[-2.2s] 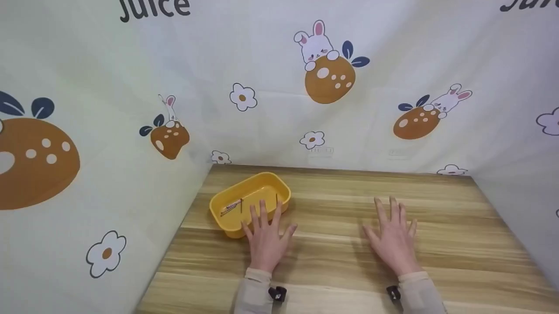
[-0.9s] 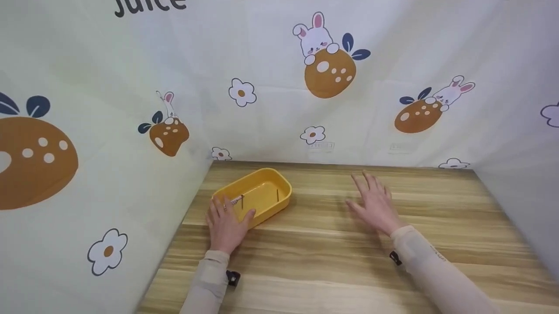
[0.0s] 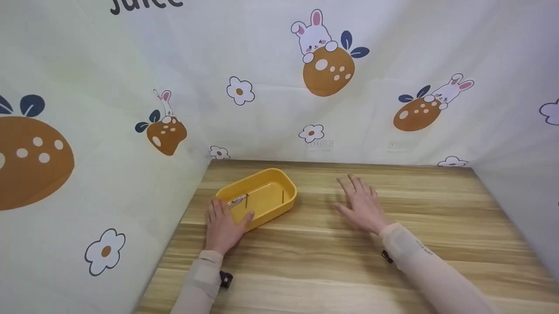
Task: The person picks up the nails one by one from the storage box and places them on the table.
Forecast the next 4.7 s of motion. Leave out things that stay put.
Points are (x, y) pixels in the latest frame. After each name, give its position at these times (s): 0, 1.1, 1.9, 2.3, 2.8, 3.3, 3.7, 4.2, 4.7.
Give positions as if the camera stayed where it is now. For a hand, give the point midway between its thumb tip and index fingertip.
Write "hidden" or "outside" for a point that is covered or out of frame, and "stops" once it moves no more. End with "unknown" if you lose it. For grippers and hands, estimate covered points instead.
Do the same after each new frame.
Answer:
yellow plastic storage box: (256, 199) (299, 204) (315, 209) (318, 209) stops
thin metal nail: (246, 201) (246, 201) (246, 201) (246, 201) (246, 201) (246, 201) (246, 201) (246, 201) (314, 206)
left hand: (233, 208) (271, 208) unknown
right hand: (333, 193) (329, 196) (330, 197) (331, 201) (329, 202) (323, 200) (321, 198) (315, 202) (313, 205)

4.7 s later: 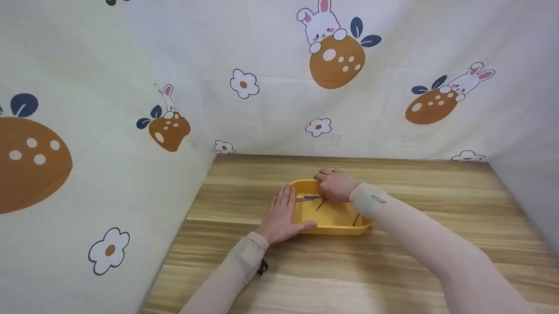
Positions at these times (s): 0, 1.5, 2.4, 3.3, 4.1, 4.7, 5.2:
thin metal nail: (321, 204) (333, 189) (371, 183) (405, 211) (405, 225) stops
right hand: (320, 201) (336, 190) (378, 189) (412, 219) (411, 225) (414, 229) (402, 223)

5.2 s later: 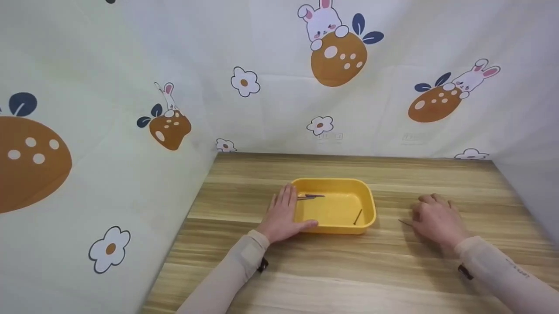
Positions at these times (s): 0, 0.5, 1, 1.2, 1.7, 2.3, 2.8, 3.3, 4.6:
thin metal nail: (357, 216) (357, 216) (357, 216) (357, 216) (357, 216) (349, 214) (342, 212) (339, 214) (358, 196)
right hand: (404, 222) (399, 213) (384, 206) (374, 203) (357, 208) (348, 216) (343, 214) (345, 216) (365, 202)

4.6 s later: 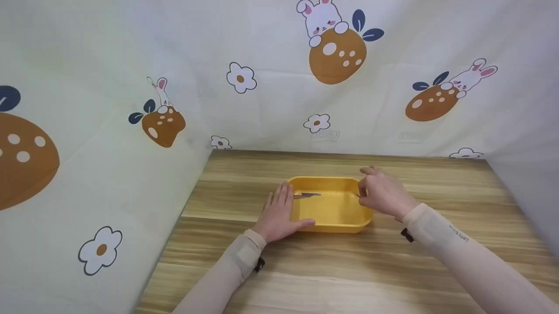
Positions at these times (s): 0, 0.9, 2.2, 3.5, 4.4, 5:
thin metal nail: (355, 194) (394, 196) (407, 215) hidden hidden (408, 215)
right hand: (362, 201) (398, 207) (413, 219) (359, 192) (315, 194) (307, 196)

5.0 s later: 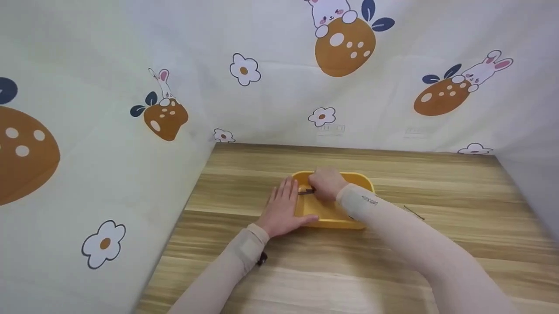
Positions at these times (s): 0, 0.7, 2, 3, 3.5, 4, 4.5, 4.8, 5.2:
thin metal nail: (311, 190) (312, 191) (324, 184) (394, 177) (415, 193) (416, 204) (416, 206) (416, 207) hidden
right hand: (311, 191) (313, 192) (325, 184) (394, 182) (414, 199) (415, 206) (414, 207) (414, 207) (395, 196)

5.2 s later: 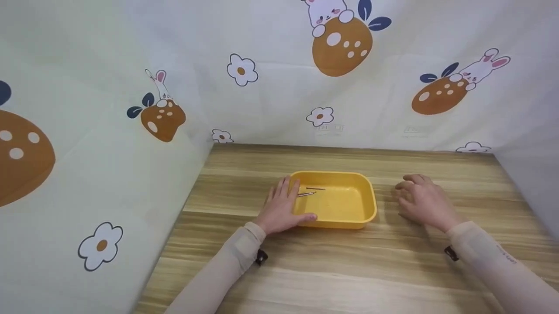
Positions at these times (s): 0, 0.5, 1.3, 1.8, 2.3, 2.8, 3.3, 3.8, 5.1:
thin metal nail: (304, 194) (304, 194) (304, 194) (306, 193) (310, 195) (313, 191) (290, 185) (265, 194) (265, 199)
left hand: (303, 199) (301, 193) (297, 199) (297, 198) (301, 202) (303, 200) (282, 193) (259, 204) (262, 191)
right hand: (393, 196) (365, 190) unknown

